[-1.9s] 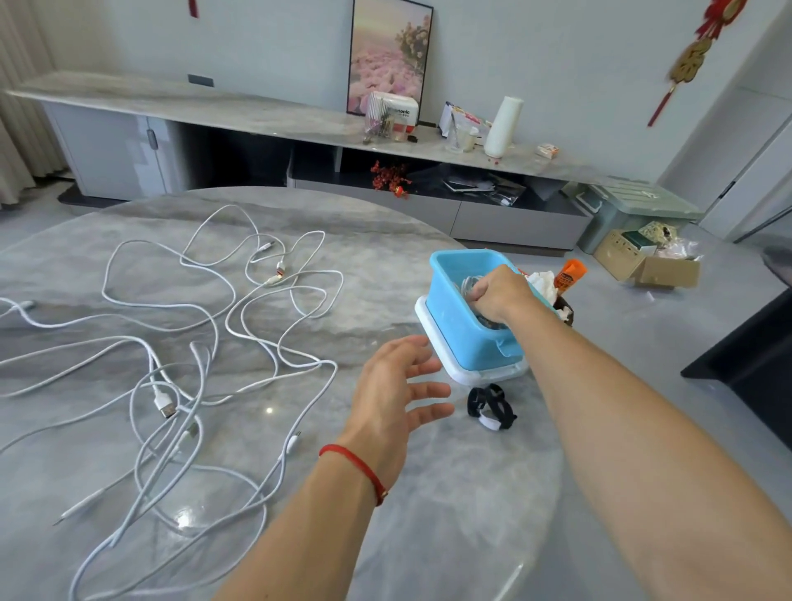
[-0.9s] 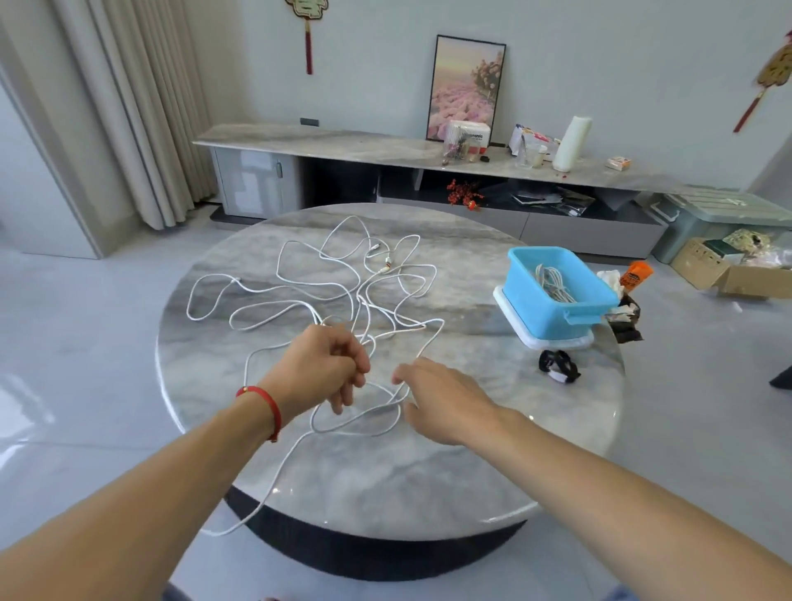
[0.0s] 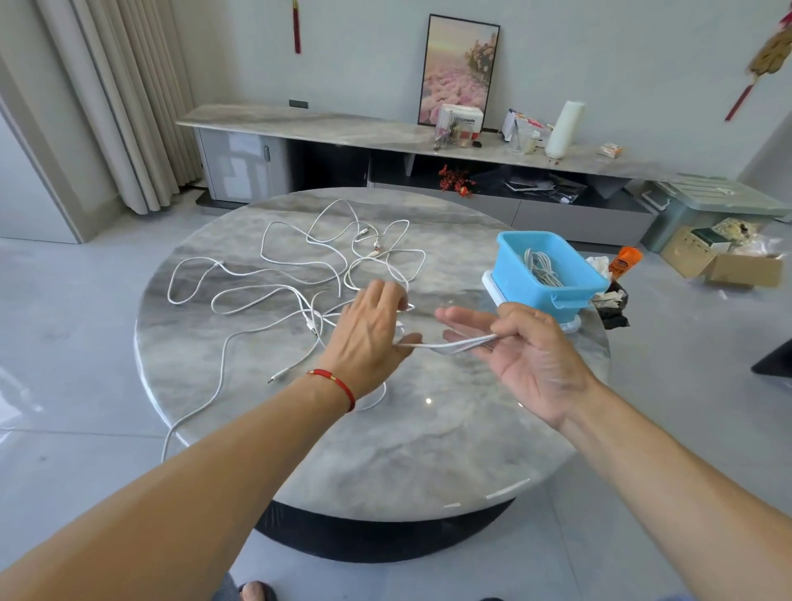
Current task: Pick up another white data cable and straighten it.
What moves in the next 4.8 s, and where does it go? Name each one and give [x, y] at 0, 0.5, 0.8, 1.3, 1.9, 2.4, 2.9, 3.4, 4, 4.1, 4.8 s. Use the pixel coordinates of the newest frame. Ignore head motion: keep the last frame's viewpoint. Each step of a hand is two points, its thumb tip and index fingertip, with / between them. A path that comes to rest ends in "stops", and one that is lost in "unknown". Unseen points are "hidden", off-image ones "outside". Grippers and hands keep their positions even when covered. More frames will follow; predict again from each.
long white data cable: [439, 346] [454, 366] [453, 374] [458, 305] [481, 377] [475, 345] [462, 349] [449, 385] [431, 394] [439, 388] [422, 389]
left hand: [415, 340]/[401, 308] [440, 363]/[431, 353] [448, 366]/[437, 349] [421, 350]/[420, 348] [412, 326]/[407, 322] [402, 349]/[409, 342] [408, 324]/[402, 340] [421, 316]/[441, 331] [400, 311]/[412, 325] [400, 305]/[413, 319] [441, 308]/[453, 302]
right hand: [483, 331]/[517, 329] [442, 338]/[487, 345] [431, 388]/[444, 374] [499, 294]/[493, 330] [493, 309]/[527, 330] [493, 343]/[488, 356] [486, 355]/[502, 367] [436, 410]/[444, 376] [426, 398]/[444, 422] [457, 326]/[455, 394] [404, 357]/[406, 371]

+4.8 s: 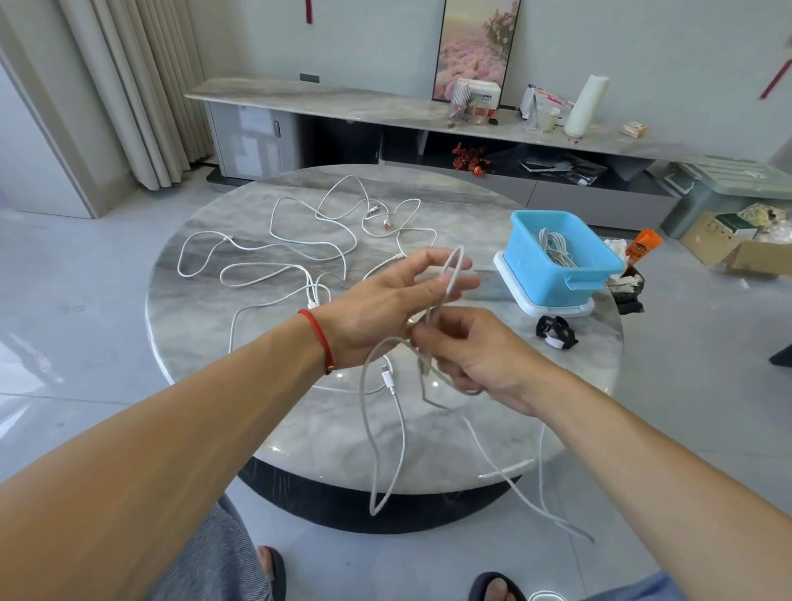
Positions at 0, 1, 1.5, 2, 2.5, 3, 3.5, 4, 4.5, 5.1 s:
long white data cable: [429, 366] [454, 359] [441, 351] [430, 355] [413, 366] [440, 357] [459, 358] [452, 349] [451, 350] [457, 339]
left hand: [451, 282]/[464, 277] [448, 371]/[458, 358] [458, 312]/[471, 324] [451, 305]/[461, 319] [414, 283]/[421, 293] [435, 325]/[444, 347] [419, 311]/[426, 335] [440, 326]/[448, 343] [443, 333]/[453, 355] [459, 322]/[470, 348]
right hand: [412, 332]/[414, 346] [462, 264]/[472, 290] [479, 264]/[461, 275] [496, 251]/[446, 281] [420, 374]/[426, 391] [427, 330]/[450, 332] [475, 323]/[477, 328] [481, 309]/[480, 297] [472, 296]/[479, 289] [480, 281]/[485, 280]

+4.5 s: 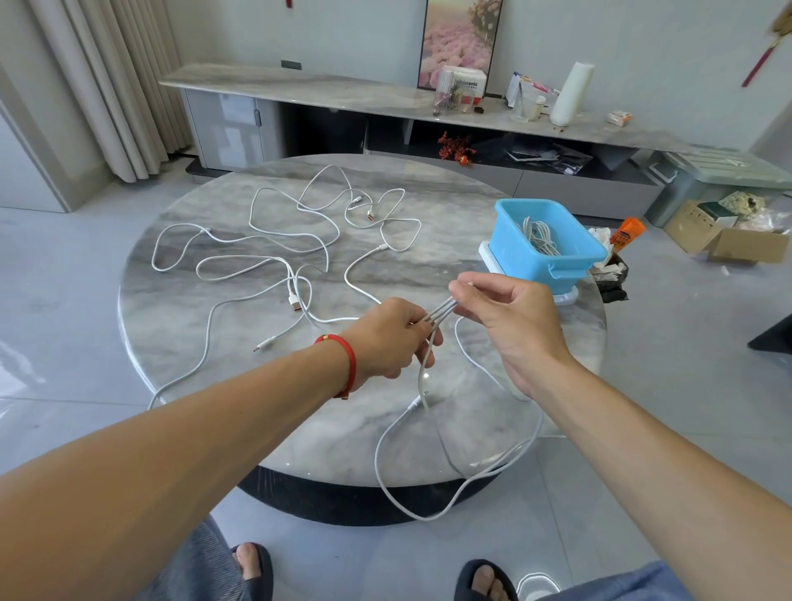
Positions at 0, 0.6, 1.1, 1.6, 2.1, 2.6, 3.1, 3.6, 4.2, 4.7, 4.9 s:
long white data cable: [433, 341] [438, 330] [390, 332] [411, 329] [424, 331] [448, 308] [458, 312] [468, 317] [451, 319] [428, 321] [395, 296]
left hand: [425, 323]/[435, 346] [440, 312]/[451, 339] [401, 285]/[407, 293] [413, 318]/[417, 340] [426, 323]/[424, 345] [428, 307]/[432, 330] [448, 308]/[456, 323] [466, 313]/[480, 343] [451, 316]/[458, 345] [439, 304]/[443, 325] [400, 278]/[406, 289]
right hand: [453, 285]/[460, 278] [461, 270]/[467, 268] [394, 342]/[387, 380] [393, 349]/[414, 367] [418, 342]/[439, 346] [485, 278]/[480, 296] [499, 262]/[504, 259] [498, 264]/[491, 270] [487, 281]/[479, 265] [476, 282]/[474, 284] [419, 359]/[413, 387]

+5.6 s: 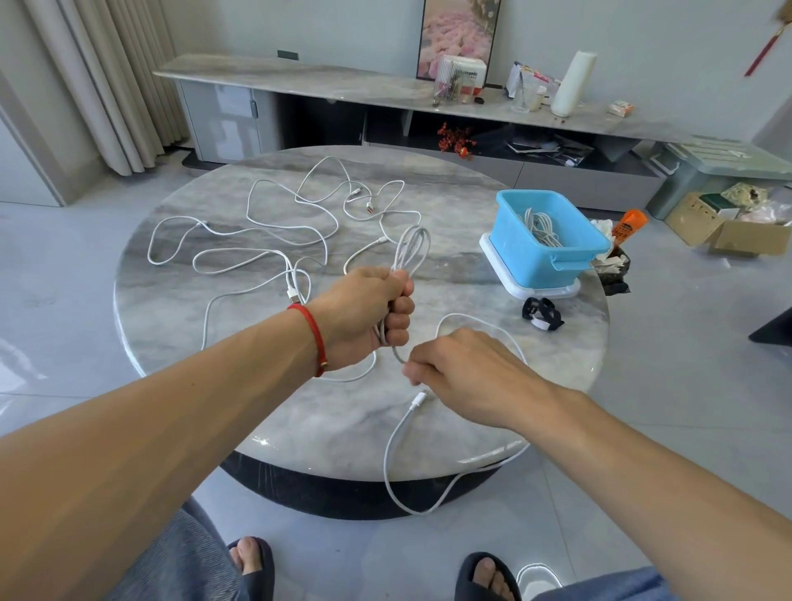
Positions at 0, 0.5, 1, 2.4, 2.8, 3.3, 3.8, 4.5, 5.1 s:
long white data cable: [398, 291] [412, 310] [420, 318] [450, 308] [448, 306] [416, 291] [375, 267] [422, 328] [432, 313]
left hand: [405, 277]/[408, 292] [418, 293]/[419, 318] [420, 314]/[417, 335] [466, 324]/[453, 346] [457, 316]/[421, 333] [430, 277]/[422, 297] [382, 248]/[378, 269] [461, 277]/[437, 337] [449, 309]/[406, 333]
right hand: [405, 362]/[427, 383] [405, 354]/[424, 353] [418, 340]/[429, 339] [484, 265]/[481, 252] [481, 269]/[484, 273] [457, 270]/[448, 275] [410, 353]/[407, 370] [416, 326]/[446, 328] [469, 325]/[473, 339]

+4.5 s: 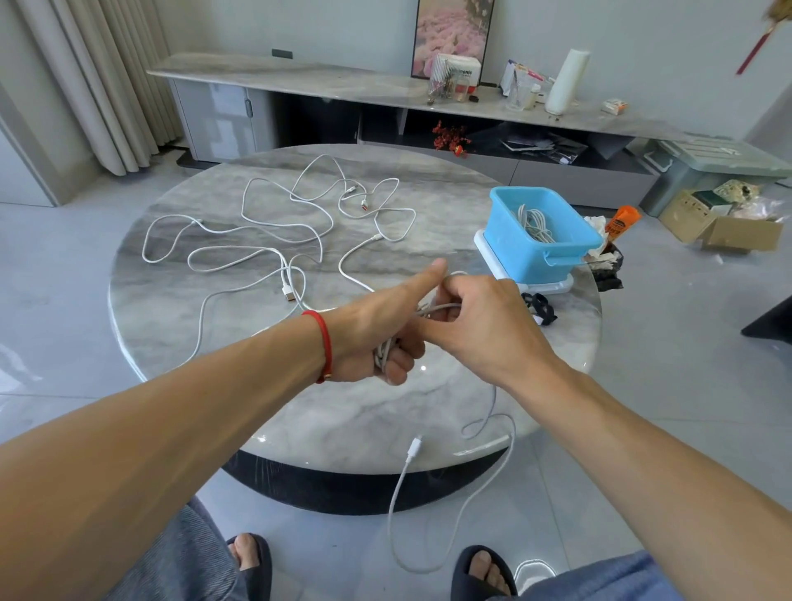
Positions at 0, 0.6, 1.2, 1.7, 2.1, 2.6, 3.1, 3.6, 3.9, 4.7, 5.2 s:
long white data cable: [415, 322] [425, 307] [444, 306] [447, 304] [475, 312] [480, 320] [395, 278] [388, 289] [409, 325] [428, 305] [445, 310]
left hand: [453, 271]/[429, 330] [442, 304]/[399, 327] [456, 288]/[439, 333] [464, 282]/[436, 321] [488, 298]/[460, 336] [500, 317]/[478, 348] [405, 245]/[408, 282] [402, 266]/[393, 299] [436, 304]/[429, 324] [442, 306]/[407, 330] [462, 317]/[431, 345]
right hand: [409, 320]/[438, 322] [461, 318]/[465, 333] [483, 259]/[479, 264] [478, 246]/[474, 256] [502, 221]/[468, 255] [501, 238]/[502, 275] [448, 268]/[420, 314] [391, 336]/[396, 357] [387, 329]/[437, 305] [461, 287]/[474, 307] [476, 272]/[476, 280]

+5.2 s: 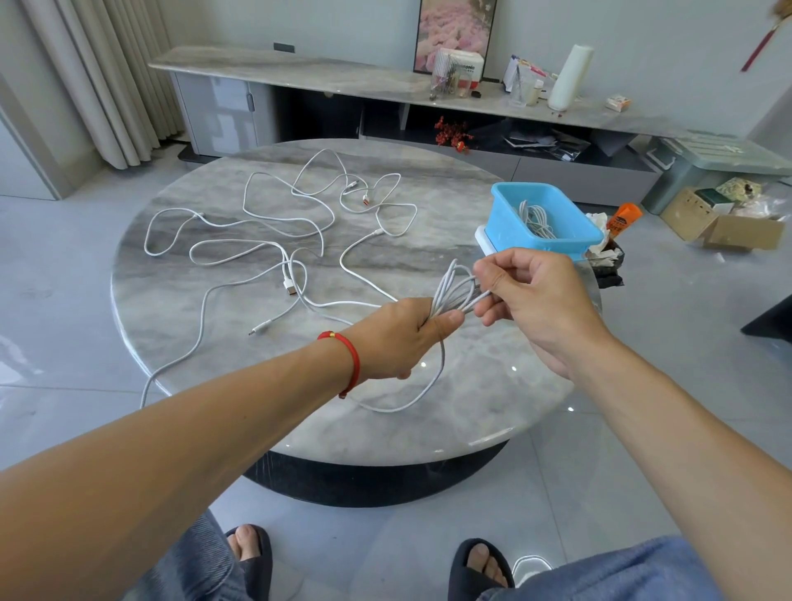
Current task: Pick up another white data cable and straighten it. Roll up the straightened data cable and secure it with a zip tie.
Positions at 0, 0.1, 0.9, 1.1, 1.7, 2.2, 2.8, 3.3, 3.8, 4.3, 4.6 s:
long white data cable: [445, 304] [449, 304] [378, 261] [370, 249] [417, 309] [428, 312] [468, 379] [486, 359] [478, 308] [451, 283] [457, 292]
bunch of black cable ties: [538, 303] [538, 303] [538, 303] [538, 303] [538, 303] [538, 303] [538, 303] [538, 303] [529, 282] [523, 268] [495, 231]
left hand: [463, 310]/[431, 339] [468, 311]/[457, 336] [397, 236]/[402, 270] [384, 215]/[386, 250] [435, 313]/[425, 344] [450, 325]/[411, 340] [453, 361]/[451, 355] [461, 353]/[464, 340] [469, 313]/[447, 319] [440, 291]/[428, 306] [444, 293]/[430, 314]
right hand: [477, 266]/[477, 273] [479, 262]/[478, 270] [429, 329]/[414, 332] [409, 349]/[392, 350] [431, 342]/[444, 341] [465, 304]/[483, 289] [446, 323]/[424, 394] [473, 388]/[480, 397] [495, 302]/[508, 291] [517, 274]/[528, 290] [490, 243]/[491, 266]

